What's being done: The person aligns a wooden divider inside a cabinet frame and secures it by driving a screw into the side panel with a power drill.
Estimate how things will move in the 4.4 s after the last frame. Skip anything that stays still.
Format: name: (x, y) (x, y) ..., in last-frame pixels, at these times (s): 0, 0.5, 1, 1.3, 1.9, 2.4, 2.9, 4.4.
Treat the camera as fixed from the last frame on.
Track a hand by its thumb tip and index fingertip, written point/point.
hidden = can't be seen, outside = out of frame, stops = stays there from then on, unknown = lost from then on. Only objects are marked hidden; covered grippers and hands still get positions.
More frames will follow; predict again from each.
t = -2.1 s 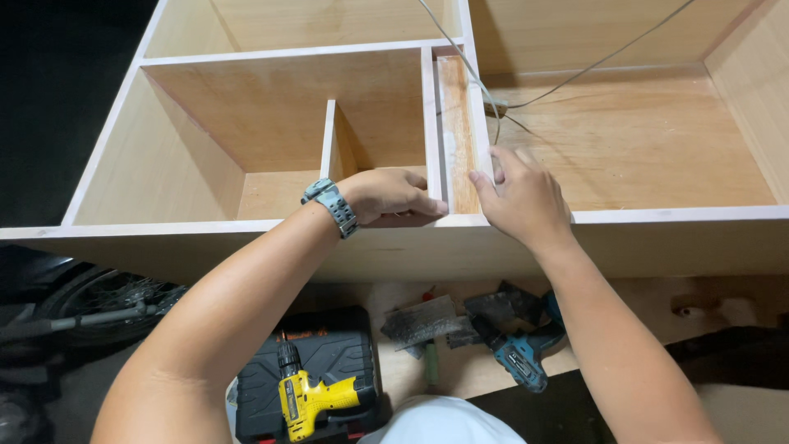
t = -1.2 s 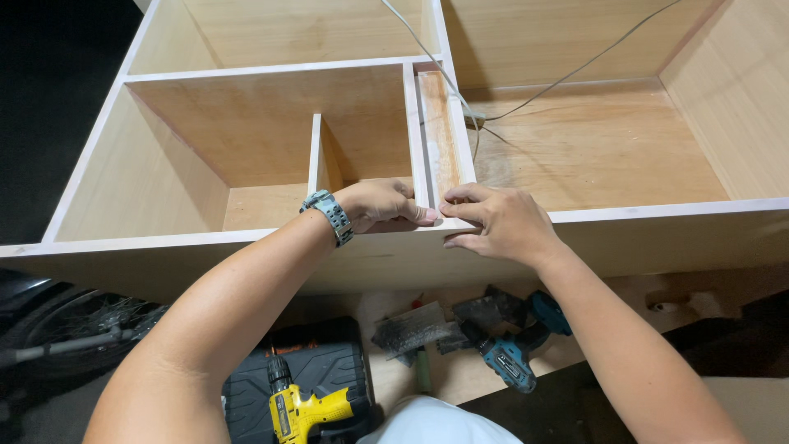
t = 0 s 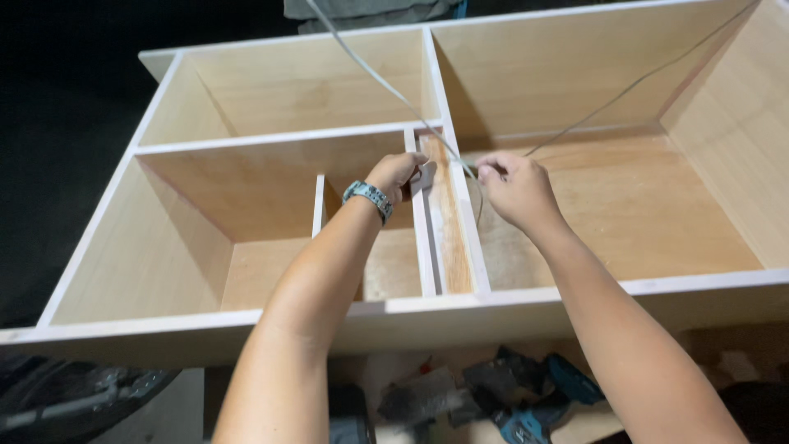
left hand: (436, 160)/(426, 168) (417, 120)/(426, 132) (421, 123)/(422, 134) (421, 116)/(424, 140) (455, 241)/(446, 239) (458, 238)/(449, 238) (453, 240)/(447, 238) (425, 158)/(423, 167)
right hand: (487, 177)/(478, 172) (426, 139)/(417, 120) (427, 134)/(419, 121) (446, 113)/(438, 96) (483, 251)/(478, 265) (482, 247)/(490, 271) (479, 245)/(489, 271) (480, 250)/(483, 274)

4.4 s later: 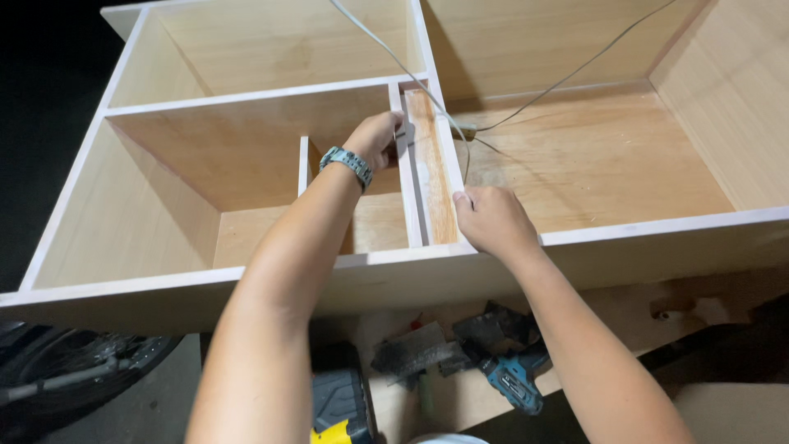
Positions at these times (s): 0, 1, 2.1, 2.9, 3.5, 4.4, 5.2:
wooden divider panel: (404, 163) (405, 173) (416, 173) (416, 173) (413, 177) (408, 171) (403, 165)
left hand: (410, 117)/(409, 127) (437, 103)/(422, 105) (408, 81)/(409, 89) (409, 86)/(407, 88) (408, 83)/(413, 90) (396, 88)/(409, 95) (433, 176)/(418, 207)
right hand: (465, 207)/(469, 231) (461, 206)/(470, 229) (420, 96)/(410, 94) (424, 110)/(403, 108) (443, 160)/(446, 142) (435, 172)/(453, 133) (443, 167)/(451, 135)

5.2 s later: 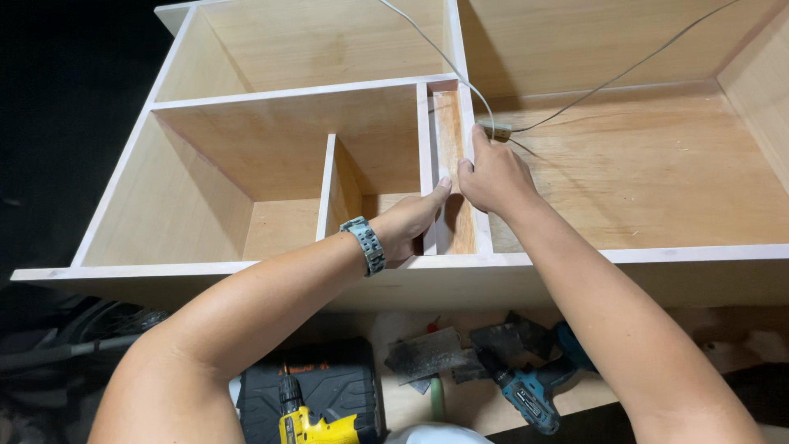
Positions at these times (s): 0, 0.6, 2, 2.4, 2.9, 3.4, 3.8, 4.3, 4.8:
left hand: (454, 180)/(440, 210) (476, 197)/(444, 227) (422, 150)/(440, 171) (423, 149)/(439, 173) (423, 152)/(441, 179) (457, 236)/(449, 244) (453, 233)/(442, 239) (450, 234)/(440, 238) (443, 236)/(440, 236)
right hand: (466, 171)/(478, 137) (468, 164)/(478, 133) (490, 188)/(485, 168) (466, 241)/(454, 233) (428, 278)/(423, 253) (432, 273)/(429, 262) stops

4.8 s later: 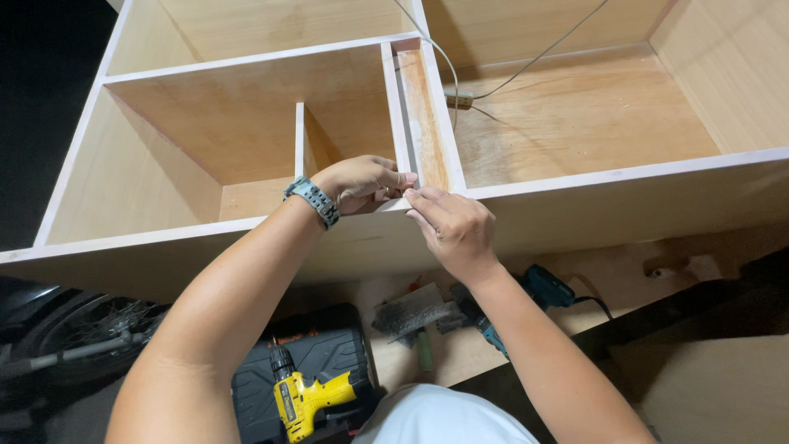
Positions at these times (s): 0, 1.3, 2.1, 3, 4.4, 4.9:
left hand: (416, 186)/(412, 189) (370, 43)/(408, 67) (368, 44)/(398, 78) (357, 53)/(388, 97) (383, 84)/(422, 133) (383, 95)/(433, 141)

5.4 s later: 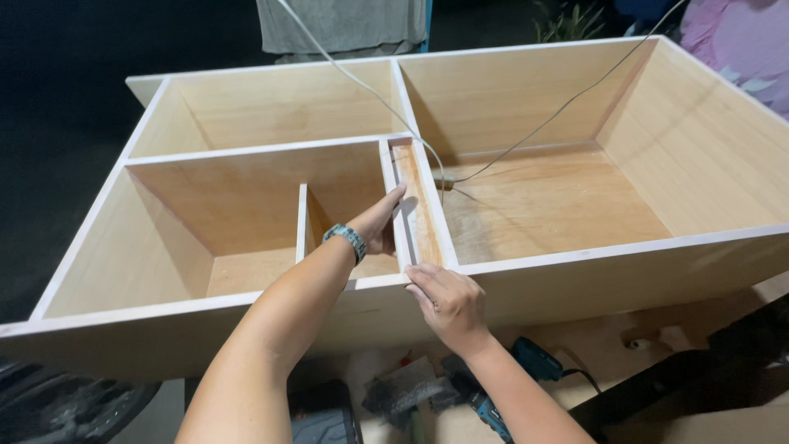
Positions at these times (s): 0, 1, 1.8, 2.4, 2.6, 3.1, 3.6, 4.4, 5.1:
small black screw: hidden hidden hidden (436, 360) (435, 353) (427, 321) (424, 298) (419, 297) (414, 295)
left hand: (406, 185)/(418, 221) (414, 236)/(406, 262) (411, 241)/(402, 275) (415, 261)/(404, 273) (426, 262)/(401, 270) (408, 303)/(413, 262) (382, 314)/(377, 302) (379, 307)/(374, 295) (396, 303)/(404, 280)
right hand: (408, 289)/(406, 280) (422, 292)/(431, 272) (437, 374)/(439, 357) (443, 365)/(437, 358) (442, 361)/(437, 352) (431, 333)/(428, 326) (423, 305)/(422, 303) (419, 307)/(419, 302) (417, 312)/(415, 305)

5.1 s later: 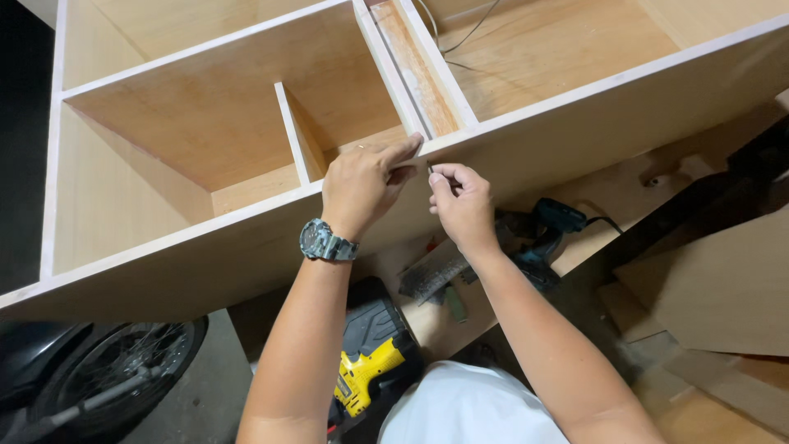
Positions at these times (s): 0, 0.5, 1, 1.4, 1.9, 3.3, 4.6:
left hand: (414, 180)/(417, 152) (412, 128)/(385, 119) (422, 111)/(411, 134) (424, 108)/(416, 141) stops

